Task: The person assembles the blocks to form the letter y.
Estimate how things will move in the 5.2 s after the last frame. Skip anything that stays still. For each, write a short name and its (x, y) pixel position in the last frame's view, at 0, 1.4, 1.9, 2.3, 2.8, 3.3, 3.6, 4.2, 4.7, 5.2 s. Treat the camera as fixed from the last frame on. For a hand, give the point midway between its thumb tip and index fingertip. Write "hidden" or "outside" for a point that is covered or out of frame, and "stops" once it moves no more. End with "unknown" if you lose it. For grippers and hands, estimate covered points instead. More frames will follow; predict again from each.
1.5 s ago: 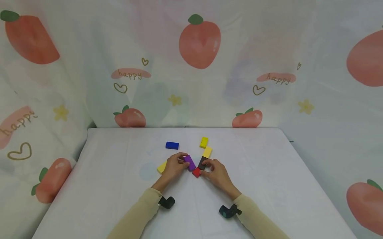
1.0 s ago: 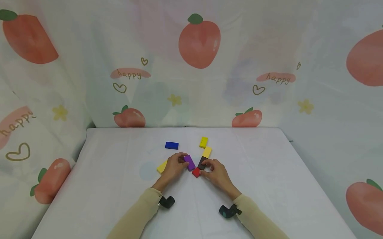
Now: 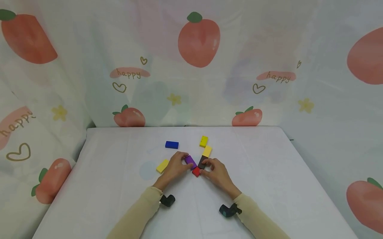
left hand: (197, 159) (194, 153) (189, 149) (187, 147) (183, 144) (180, 141) (181, 141) (181, 144) (180, 145) (178, 146)

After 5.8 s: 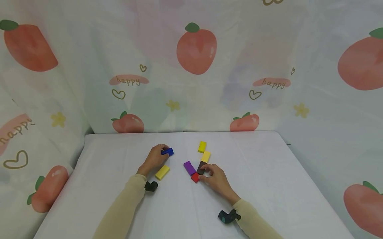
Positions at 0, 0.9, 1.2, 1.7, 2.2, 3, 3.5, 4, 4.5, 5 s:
blue block: (168, 152) (170, 152) (172, 153) (174, 152) (177, 152) (181, 151) (183, 151) stops
left hand: (176, 151) (179, 149) (180, 149) (181, 148) (184, 148) (187, 148) (189, 149) stops

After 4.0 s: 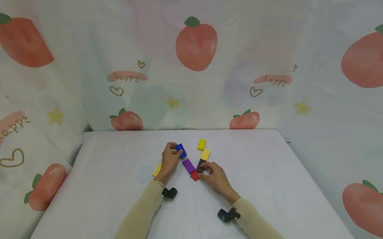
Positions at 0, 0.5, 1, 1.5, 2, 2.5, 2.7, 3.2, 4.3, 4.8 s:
left hand: (186, 147) (188, 148) (189, 148) (188, 149) (187, 149) (188, 152) (188, 152) (188, 153) (189, 145) (196, 141)

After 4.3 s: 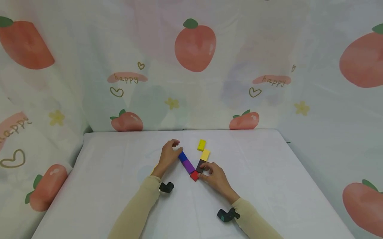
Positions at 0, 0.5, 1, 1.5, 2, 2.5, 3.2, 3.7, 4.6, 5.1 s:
bright yellow block: (202, 145) (202, 145) (202, 145) (202, 145) (202, 145) (201, 146) (199, 146) (195, 141) (194, 143) (191, 146)
left hand: (188, 145) (195, 141) (201, 139) (206, 140) (209, 141) (208, 143) (206, 144) (204, 138) (203, 138) (199, 141)

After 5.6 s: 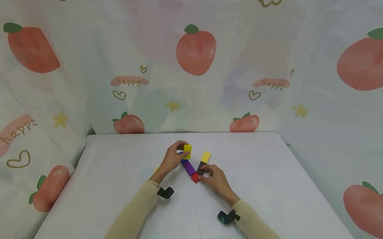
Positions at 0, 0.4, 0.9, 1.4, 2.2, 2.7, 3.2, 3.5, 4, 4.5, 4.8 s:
bright yellow block: (187, 151) (185, 155) (184, 161) (183, 169) (187, 183) (188, 186) stops
left hand: (195, 147) (194, 151) (193, 157) (193, 165) (197, 178) (197, 182) (196, 181) (194, 183) (193, 187) stops

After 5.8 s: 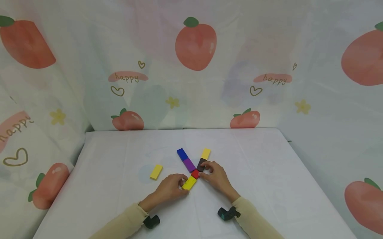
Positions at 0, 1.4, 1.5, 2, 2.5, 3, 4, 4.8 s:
left hand: (195, 186) (185, 174) (183, 171) (174, 166) (165, 163) (165, 166) (166, 171) (170, 173)

